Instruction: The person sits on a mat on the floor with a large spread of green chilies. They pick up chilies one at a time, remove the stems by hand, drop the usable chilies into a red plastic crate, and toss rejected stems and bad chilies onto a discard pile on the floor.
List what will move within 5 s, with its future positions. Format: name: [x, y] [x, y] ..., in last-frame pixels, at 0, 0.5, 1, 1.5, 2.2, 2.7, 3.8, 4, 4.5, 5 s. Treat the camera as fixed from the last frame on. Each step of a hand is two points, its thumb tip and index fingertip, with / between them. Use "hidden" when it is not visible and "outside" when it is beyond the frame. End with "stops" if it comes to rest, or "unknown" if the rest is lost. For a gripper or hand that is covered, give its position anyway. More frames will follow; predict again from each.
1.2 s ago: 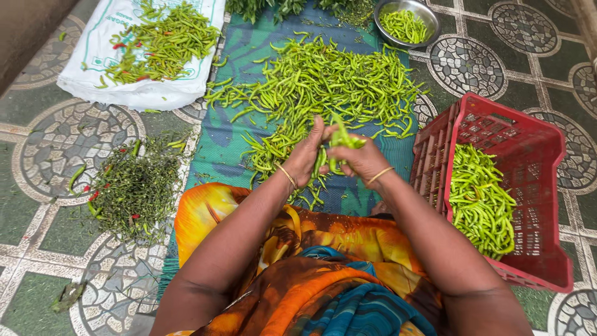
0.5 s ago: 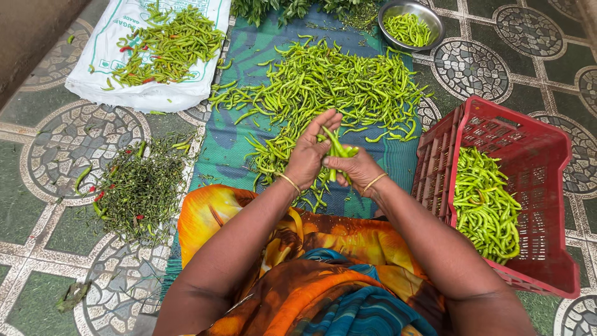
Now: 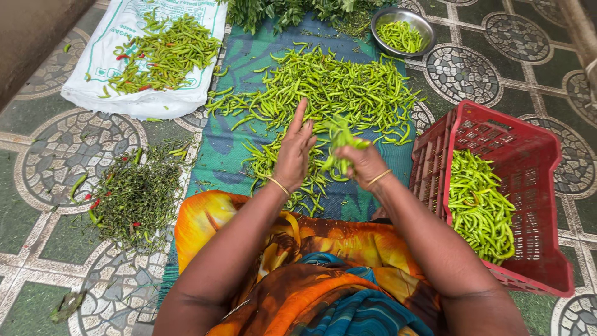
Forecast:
bunch of green chilies: [342, 147] [362, 139] [369, 136] [343, 146] [337, 148] [317, 144] [316, 146] [318, 150] [313, 142] [334, 150]
small handful of green chilies: hidden hidden hidden hidden hidden [358, 153] [359, 167] [353, 189] [357, 160] [359, 160]
left hand: [306, 128]/[300, 106] [340, 160]/[335, 162] [311, 188]/[326, 186] [330, 143]/[343, 135] [334, 148]/[339, 145] [320, 130]/[322, 132] [320, 129]/[323, 135] [322, 127]/[322, 136] [331, 138]/[324, 136] [347, 163]/[345, 152]
right hand: [339, 151]/[337, 148] [363, 135]/[354, 140] [366, 134]/[357, 137] [335, 155]/[332, 149] [334, 158]/[333, 153] [365, 136]/[343, 145] [336, 167]/[337, 170] [331, 195]/[326, 192] [358, 164]/[341, 145] [351, 164]/[341, 133]

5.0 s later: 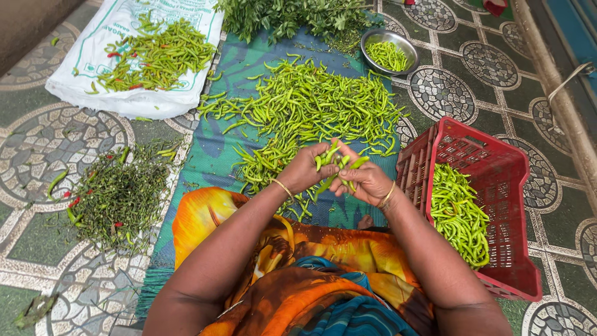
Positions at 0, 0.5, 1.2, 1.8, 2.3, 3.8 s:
bunch of green chilies: [326, 158] [319, 153] [312, 158] [310, 155] [314, 166] [313, 161]
small handful of green chilies: [349, 168] [344, 161] [346, 151] hidden hidden [361, 165]
left hand: [338, 170]/[336, 160] [334, 161]/[321, 152] [326, 153]/[325, 143] [328, 153]/[319, 149] [328, 157]/[328, 153] [320, 142]/[319, 137]
right hand: [342, 172]/[333, 141] [340, 160]/[335, 158] [334, 157]/[336, 139] [335, 159]/[337, 166] [331, 169]/[327, 163] [339, 166]/[336, 163]

